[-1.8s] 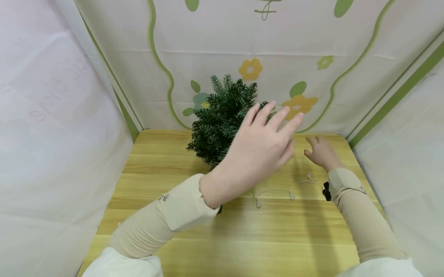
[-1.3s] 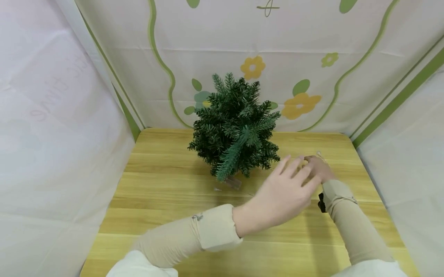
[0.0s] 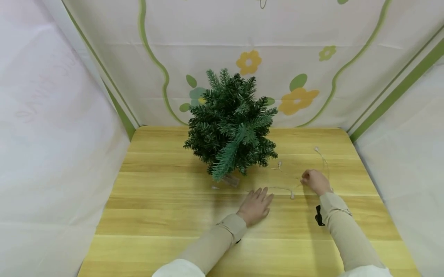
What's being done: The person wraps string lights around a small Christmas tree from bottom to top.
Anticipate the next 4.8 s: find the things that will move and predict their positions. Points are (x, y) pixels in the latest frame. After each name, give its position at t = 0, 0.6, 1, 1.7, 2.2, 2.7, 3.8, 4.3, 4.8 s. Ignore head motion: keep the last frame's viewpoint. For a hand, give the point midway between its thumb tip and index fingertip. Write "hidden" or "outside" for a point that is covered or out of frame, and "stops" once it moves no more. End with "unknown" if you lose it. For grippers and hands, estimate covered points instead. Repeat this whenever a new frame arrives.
string lights with clear bulbs: (292, 192) (293, 193) (292, 193) (289, 200) (281, 203) (285, 199) (268, 204) (270, 210) hidden
left hand: (273, 204) (276, 203) (279, 190) (280, 188) (271, 189) (264, 186) (279, 182) (275, 177) (274, 173)
right hand: (304, 181) (308, 179) (303, 169) (286, 186) (295, 191) (318, 180) (299, 192) (313, 188) (334, 150)

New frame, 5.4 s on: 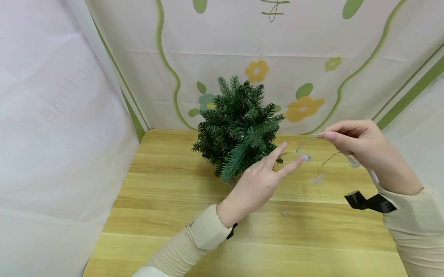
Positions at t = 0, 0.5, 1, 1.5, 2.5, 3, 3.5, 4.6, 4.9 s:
string lights with clear bulbs: (306, 156) (301, 158) (299, 148) (305, 151) (299, 150) (296, 153) (296, 137) (276, 121) (285, 116)
left hand: (288, 166) (296, 161) (300, 160) (288, 161) (273, 170) (256, 172) (227, 156) (205, 148) (208, 149)
right hand: (327, 136) (316, 143) (328, 156) (330, 160) (330, 146) (340, 152) (373, 126) (354, 78) (346, 70)

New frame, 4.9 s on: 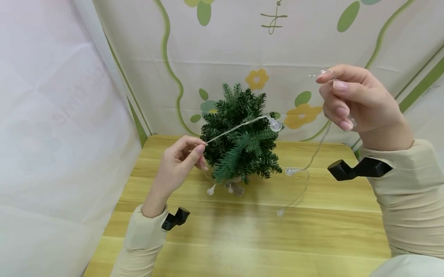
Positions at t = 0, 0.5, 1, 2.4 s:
string lights with clear bulbs: (273, 122) (243, 117) (238, 115) (230, 81)
left hand: (203, 148) (182, 126) (179, 109) (186, 101)
right hand: (328, 83) (316, 103) (321, 123) (299, 40)

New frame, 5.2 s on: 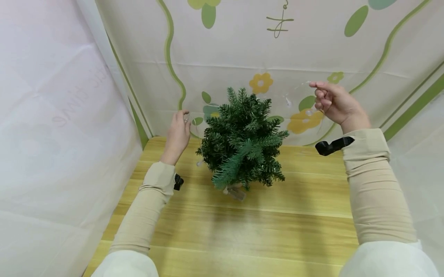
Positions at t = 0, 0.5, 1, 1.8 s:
string lights with clear bulbs: (286, 99) (267, 89) (281, 92) (262, 84)
right hand: (316, 84) (315, 69) (296, 80) (288, 72)

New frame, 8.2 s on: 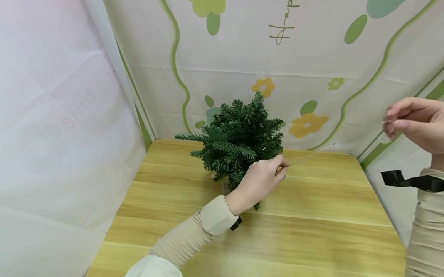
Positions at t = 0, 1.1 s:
string lights with clear bulbs: (291, 164) (282, 139)
left hand: (289, 169) (264, 145)
right hand: (386, 122) (313, 100)

